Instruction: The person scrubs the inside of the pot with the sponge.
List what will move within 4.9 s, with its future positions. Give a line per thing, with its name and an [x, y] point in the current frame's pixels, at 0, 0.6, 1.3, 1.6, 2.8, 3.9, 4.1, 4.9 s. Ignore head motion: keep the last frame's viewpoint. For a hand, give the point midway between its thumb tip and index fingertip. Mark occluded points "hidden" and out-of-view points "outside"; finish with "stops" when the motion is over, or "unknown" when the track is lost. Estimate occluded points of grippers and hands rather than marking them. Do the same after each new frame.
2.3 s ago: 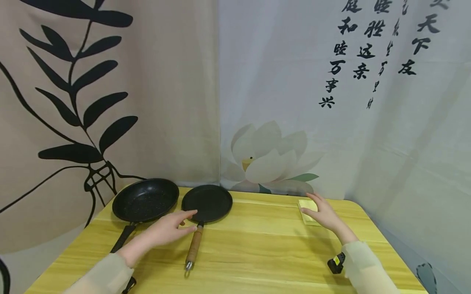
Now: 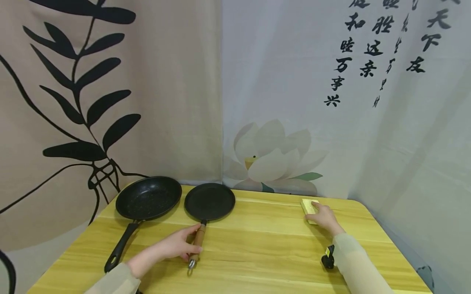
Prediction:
small black pan with wooden handle: [210, 203] [210, 204] [212, 205] [215, 206] [242, 208] stops
yellow sponge: [311, 211] [310, 206] [298, 201] [296, 200] [288, 200] [267, 200] [264, 204] [258, 211]
left hand: [197, 236] [199, 237] [202, 239] [205, 239] [238, 242] [240, 244] stops
right hand: [304, 209] [304, 203] [293, 199] [291, 200] [283, 200] [264, 202] [261, 207] [255, 214]

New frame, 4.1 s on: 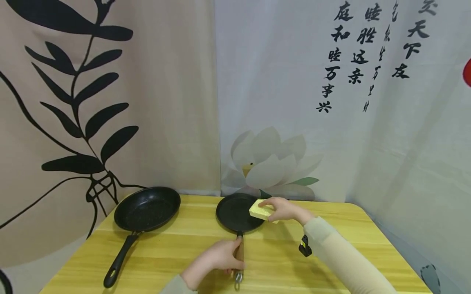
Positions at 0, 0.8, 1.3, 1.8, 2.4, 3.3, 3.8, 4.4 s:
yellow sponge: [262, 210] [256, 217] [253, 220] [249, 221] [247, 221] [242, 221] [241, 220] [237, 219]
right hand: [259, 212] [254, 220] [251, 223] [246, 224] [244, 224] [238, 223] [237, 223] [232, 222]

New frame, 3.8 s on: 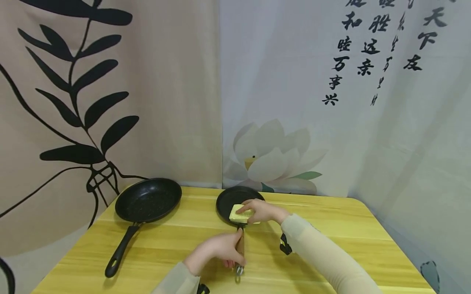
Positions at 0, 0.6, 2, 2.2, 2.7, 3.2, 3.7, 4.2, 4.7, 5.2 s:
yellow sponge: [242, 214] [238, 212] [230, 208] [230, 207] [228, 204] [227, 202] [228, 199] [231, 196] [241, 195] [247, 197]
right hand: [238, 217] [233, 216] [224, 212] [224, 212] [222, 209] [221, 206] [221, 202] [223, 199] [233, 197] [239, 198]

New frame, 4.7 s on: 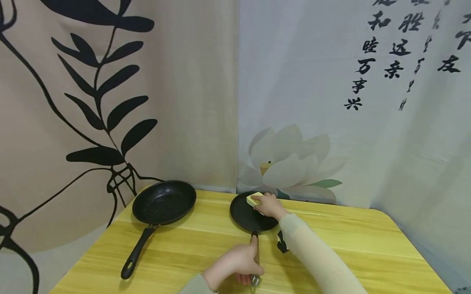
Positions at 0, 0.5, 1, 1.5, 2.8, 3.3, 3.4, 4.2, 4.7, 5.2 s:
yellow sponge: [255, 201] [262, 204] [268, 208] [273, 215] [272, 227] [268, 229] [267, 229] [257, 226] [251, 221] [247, 218]
right hand: [247, 202] [253, 203] [260, 206] [264, 213] [263, 228] [258, 228] [257, 228] [250, 226] [244, 225] [239, 222]

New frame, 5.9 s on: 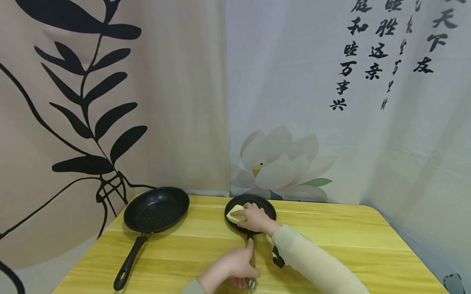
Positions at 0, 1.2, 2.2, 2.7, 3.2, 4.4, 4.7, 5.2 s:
yellow sponge: [237, 215] [238, 213] [238, 209] [240, 207] [247, 206] [254, 212] [253, 215] [249, 216]
right hand: [230, 219] [230, 216] [230, 210] [232, 208] [238, 206] [246, 212] [244, 216] [241, 219]

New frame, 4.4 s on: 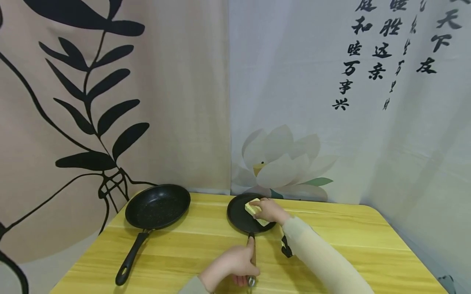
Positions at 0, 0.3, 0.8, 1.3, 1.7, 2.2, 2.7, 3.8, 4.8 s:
yellow sponge: [255, 210] [254, 213] [250, 215] [244, 217] [241, 216] [240, 214] [239, 210] [244, 208] [252, 210]
right hand: [247, 210] [245, 214] [242, 217] [237, 219] [233, 219] [232, 216] [231, 212] [235, 208] [243, 210]

